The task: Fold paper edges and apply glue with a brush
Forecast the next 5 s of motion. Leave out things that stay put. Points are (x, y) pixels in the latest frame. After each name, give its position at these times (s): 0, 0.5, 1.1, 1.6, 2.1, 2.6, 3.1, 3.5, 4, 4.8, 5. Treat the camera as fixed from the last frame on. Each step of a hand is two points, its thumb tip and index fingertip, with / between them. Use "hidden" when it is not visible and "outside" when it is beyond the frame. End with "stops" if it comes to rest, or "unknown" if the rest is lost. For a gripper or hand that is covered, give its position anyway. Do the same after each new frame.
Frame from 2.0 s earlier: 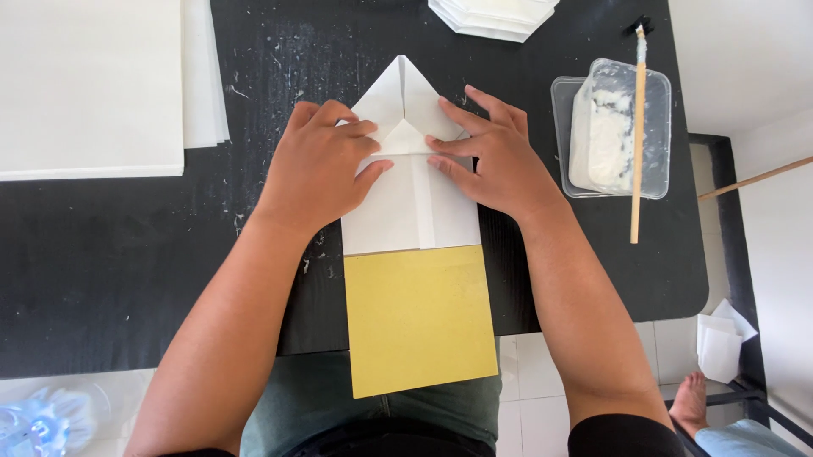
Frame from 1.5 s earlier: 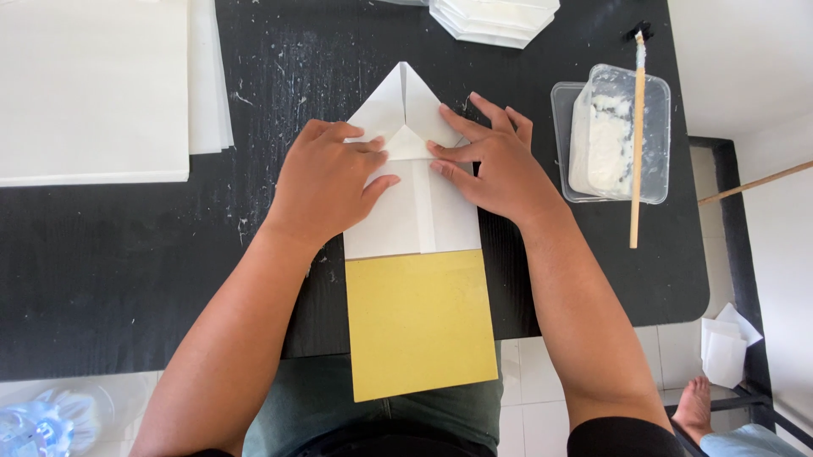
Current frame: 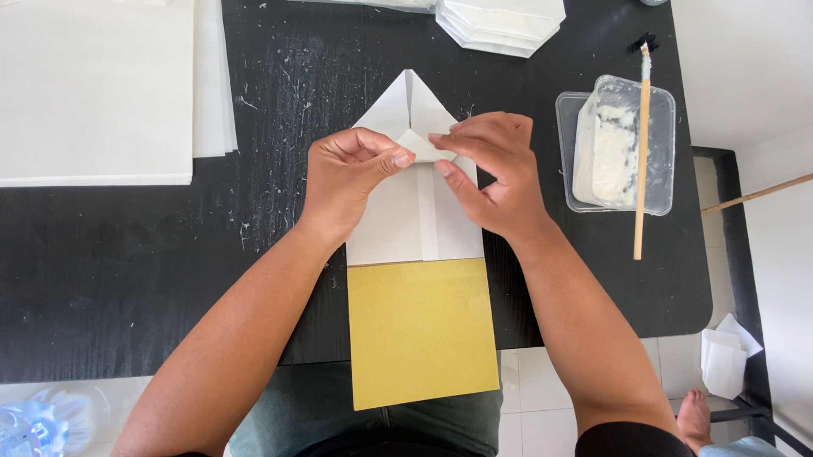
left hand: (410, 150)/(404, 147) (422, 146)/(428, 142) (410, 141)/(417, 135) (422, 150)/(427, 145) (426, 156)/(431, 151) (350, 98)/(325, 116) (347, 116)/(345, 84) (389, 168)/(399, 160) (371, 170)/(371, 172) (366, 115)/(325, 108) (367, 119)/(343, 101)
right hand: (439, 156)/(433, 144) (435, 153)/(434, 150) (457, 137)/(461, 143) (439, 149)/(440, 148) (457, 140)/(455, 148) (519, 92)/(520, 104) (496, 113)/(495, 81) (428, 172)/(418, 162) (420, 172)/(413, 156) (428, 170)/(418, 139) (428, 170)/(417, 139)

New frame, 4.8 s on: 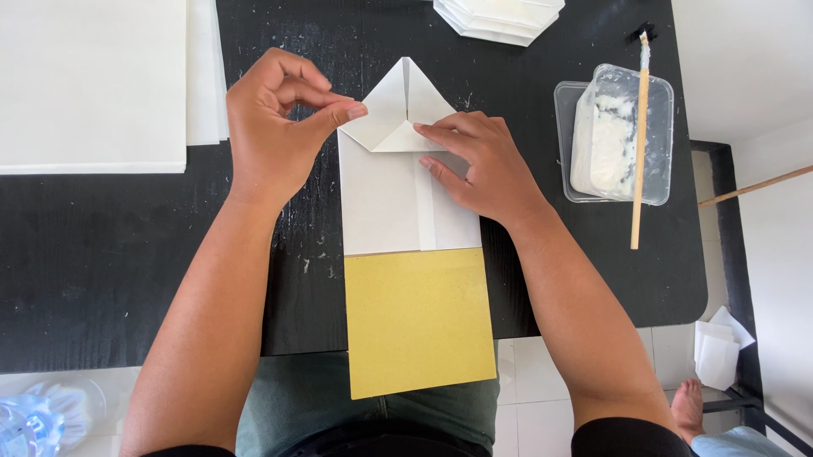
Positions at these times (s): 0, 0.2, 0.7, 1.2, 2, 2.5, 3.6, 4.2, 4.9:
long wooden glue brush: (640, 142) (640, 142) (640, 142) (640, 142) (640, 142) (640, 142) (648, 147) (680, 140) (781, 194)
left hand: (363, 103)/(321, 94) (364, 107)/(339, 87) (336, 85)/(334, 74) (363, 132)/(379, 106) (377, 166)/(379, 160) (372, 166)/(371, 166) (382, 154)/(379, 148) (397, 162)/(403, 147) (395, 161)/(403, 148)
right hand: (425, 160)/(415, 129) (426, 160)/(415, 129) (426, 161)/(415, 129) (423, 169)/(412, 157) (415, 168)/(404, 138) (408, 172)/(404, 138) (667, 80)/(644, 66) (667, 131)/(653, 124) (789, 188)/(780, 168)

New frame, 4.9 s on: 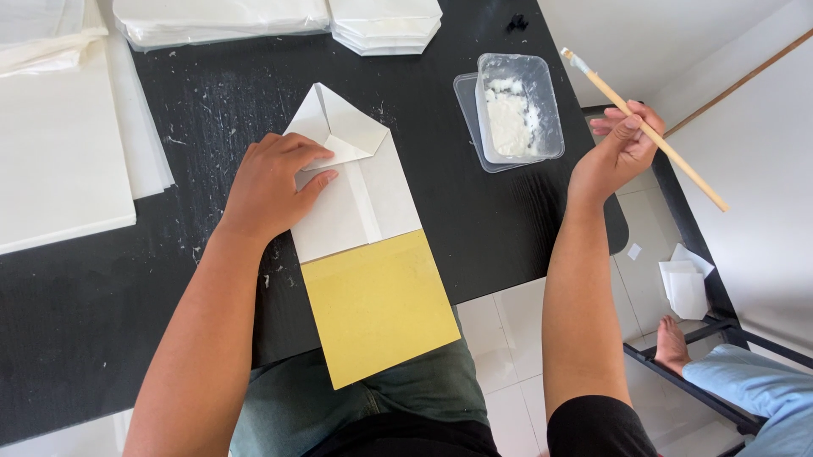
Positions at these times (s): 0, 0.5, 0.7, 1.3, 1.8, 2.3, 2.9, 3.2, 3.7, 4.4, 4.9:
white paper bag with yellow card insert: (361, 240) (361, 238) (360, 240) (361, 242) (359, 244) (363, 243) (365, 240) (375, 250) (377, 254) (378, 248) (380, 248)
long wooden glue brush: (643, 127) (646, 126) (647, 127) (648, 126) (640, 129) (639, 140) (613, 123) (626, 133) (647, 88) (632, 68) (644, 78)
left hand: (327, 172)/(331, 160) (328, 172)/(331, 160) (327, 171)/(331, 160) (328, 172)/(332, 159) (328, 172)/(331, 160) (331, 170)/(333, 155) (333, 170)/(338, 155) (353, 179)/(360, 164) stops
right hand: (641, 120)/(632, 107) (640, 126)/(621, 114) (637, 124)/(615, 118) (636, 124)/(614, 117) (626, 123)/(615, 117) (606, 114)/(602, 115) (580, 108)/(587, 104) (597, 112)/(603, 106) (598, 78)/(600, 72) (590, 66)/(594, 43) (595, 74)/(602, 52)

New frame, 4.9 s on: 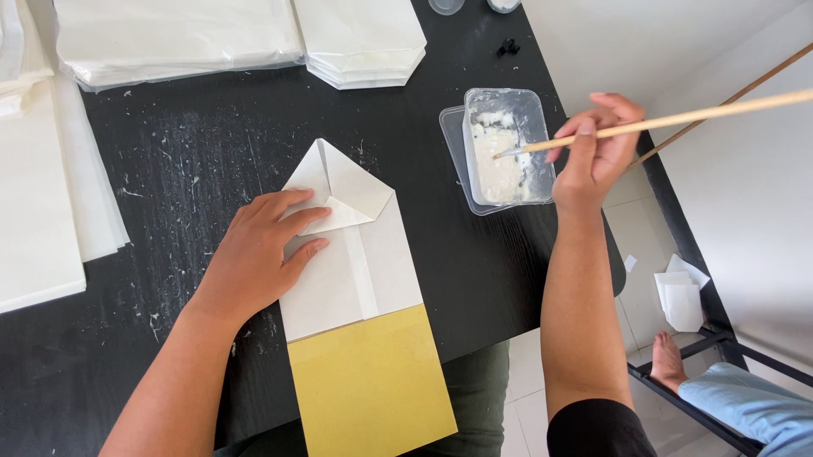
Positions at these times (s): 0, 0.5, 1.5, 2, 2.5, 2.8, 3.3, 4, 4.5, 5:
white paper bag with yellow card insert: (354, 310) (354, 310) (374, 324) (371, 330) (370, 322) stops
long wooden glue brush: (643, 126) (638, 122) (636, 121) (435, 120) (418, 146) (409, 168) (413, 177) (409, 184) (410, 181) (404, 181)
left hand: (320, 241)/(325, 217) (322, 238)/(326, 217) (372, 266)/(367, 206) (384, 277)/(367, 206) (384, 279)/(375, 216) (386, 279)/(377, 224) (385, 278)/(376, 229) (386, 280)/(375, 229) (386, 280)/(367, 215) (386, 280)/(366, 220)
right hand: (590, 122)/(597, 99) (582, 118)/(594, 96) (624, 108)/(631, 90) (361, 126)/(371, 99) (350, 164)/(369, 129) (334, 194)/(347, 157) (332, 194)/(341, 162) (332, 195)/(337, 164) (334, 183)/(341, 155) (327, 194)/(332, 163)

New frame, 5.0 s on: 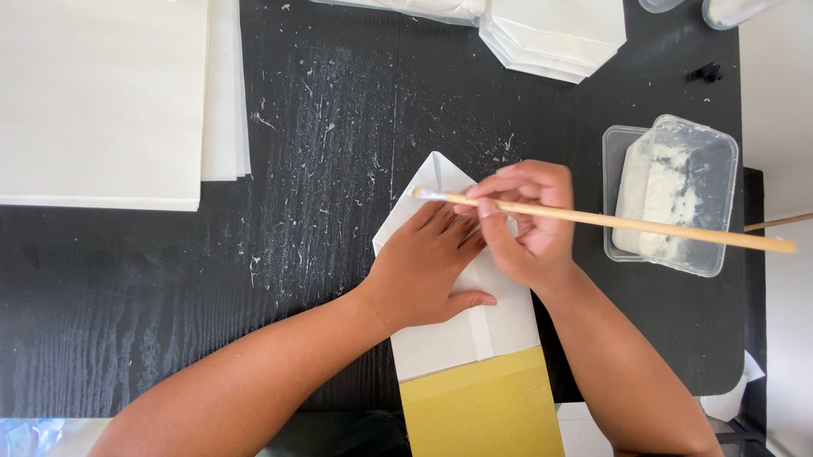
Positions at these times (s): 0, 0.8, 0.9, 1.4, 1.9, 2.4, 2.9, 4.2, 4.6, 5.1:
long wooden glue brush: (593, 218) (593, 219) (589, 205) (585, 213) (587, 230) (592, 227) (624, 215) (623, 226) (634, 200) (640, 149)
left hand: (499, 304)/(490, 228) (502, 304)/(487, 232) (503, 304)/(488, 233) (501, 304)/(488, 231) (501, 305)/(494, 224) (500, 310)/(491, 225) (503, 303)/(495, 219) (494, 291)/(497, 218) stops
right hand: (484, 198)/(509, 167) (482, 202)/(495, 176) (481, 197)/(494, 168) (478, 199)/(493, 170) (492, 185)/(506, 167) (491, 187)/(506, 163) (520, 184)/(535, 158) (514, 193)/(525, 175) (527, 177)/(542, 155) (552, 152)/(566, 130)

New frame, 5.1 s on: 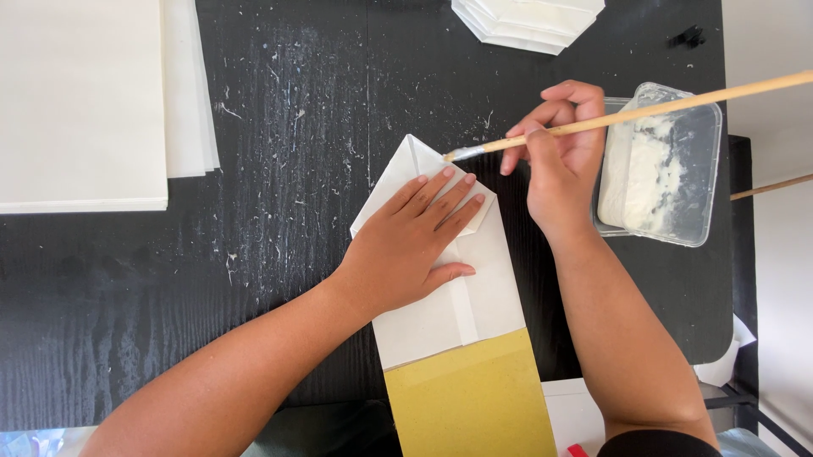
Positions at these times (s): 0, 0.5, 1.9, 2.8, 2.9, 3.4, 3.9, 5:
white paper bag with yellow card insert: (451, 328) (451, 328) (443, 329) (442, 330) (442, 329) (443, 328) (443, 329) (449, 349)
long wooden glue brush: (620, 117) (629, 112) (641, 100) (651, 100) (645, 108) (632, 127) (649, 134) (788, 155)
left hand: (476, 272)/(482, 199) (475, 273)/(479, 203) (472, 271)/(484, 210) (469, 271)/(484, 211) (470, 270)/(484, 211) (470, 270)/(484, 211) (470, 269)/(485, 211) (462, 231)/(487, 216)
right hand: (532, 126)/(544, 102) (546, 111)/(558, 96) (544, 106)/(554, 96) (566, 107)/(563, 99) (561, 108)/(558, 96) (535, 122)/(548, 109) (543, 130)/(551, 116) (753, 153)/(770, 107)

